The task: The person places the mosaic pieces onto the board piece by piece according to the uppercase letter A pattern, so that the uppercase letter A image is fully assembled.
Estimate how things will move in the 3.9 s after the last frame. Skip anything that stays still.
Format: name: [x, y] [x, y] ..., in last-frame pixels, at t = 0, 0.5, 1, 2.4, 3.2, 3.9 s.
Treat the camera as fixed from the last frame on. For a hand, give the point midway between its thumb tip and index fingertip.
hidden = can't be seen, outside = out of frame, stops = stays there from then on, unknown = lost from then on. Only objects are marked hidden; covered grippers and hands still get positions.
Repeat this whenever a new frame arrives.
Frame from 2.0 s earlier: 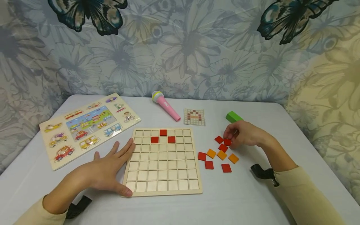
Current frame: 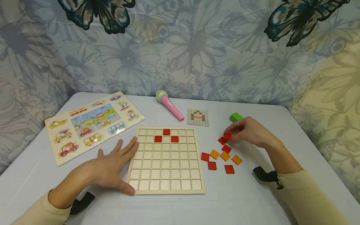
red square mosaic tile: [227, 136] [217, 135] [205, 136] [186, 144] [183, 146] [183, 146]
right hand: [232, 137] [222, 137] [210, 138] [191, 145] [189, 148] [188, 148]

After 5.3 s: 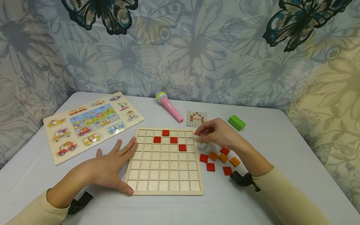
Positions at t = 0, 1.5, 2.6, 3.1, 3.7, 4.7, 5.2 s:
red square mosaic tile: hidden [221, 143] [221, 143] [220, 142] [220, 140] [215, 135] [203, 135]
right hand: [202, 138] [226, 138] [226, 144] [225, 143] [226, 141] [219, 136] [208, 136]

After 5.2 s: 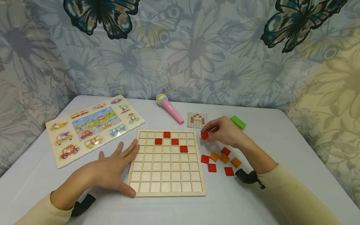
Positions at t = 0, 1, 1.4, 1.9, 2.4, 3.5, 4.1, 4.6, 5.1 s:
red square mosaic tile: [204, 136] [173, 142] [165, 145] [158, 146] [152, 148] [150, 149] stops
right hand: [209, 137] [177, 144] [170, 147] [164, 148] [158, 150] [155, 151] stops

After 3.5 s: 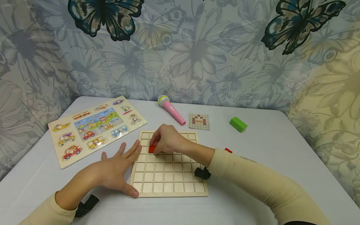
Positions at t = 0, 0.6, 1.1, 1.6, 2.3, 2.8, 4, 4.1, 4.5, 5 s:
right hand: [157, 151] [157, 151] [156, 152] [156, 150] [168, 144] [182, 141] [208, 154] [209, 156] [212, 158] [212, 161]

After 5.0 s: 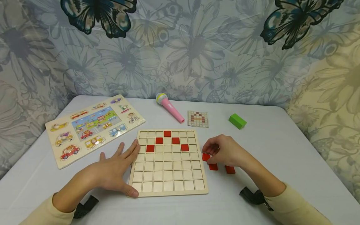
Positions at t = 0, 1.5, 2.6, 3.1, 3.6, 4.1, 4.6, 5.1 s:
red square mosaic tile: [206, 157] [202, 151] [189, 154] [187, 155] stops
right hand: [211, 159] [207, 153] [194, 156] [194, 156] [191, 157] [192, 156] [192, 156] [197, 157]

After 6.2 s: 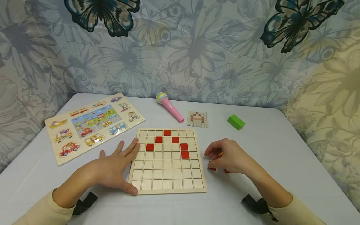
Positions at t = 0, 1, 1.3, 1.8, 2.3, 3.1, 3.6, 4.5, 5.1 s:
red square mosaic tile: [212, 167] [212, 165] [212, 166] [211, 165] [210, 162] [203, 157] [194, 154] [169, 153] [154, 154]
right hand: [213, 162] [218, 168] [218, 168] [218, 167] [215, 164] [207, 159] [199, 155] [173, 156] [159, 157]

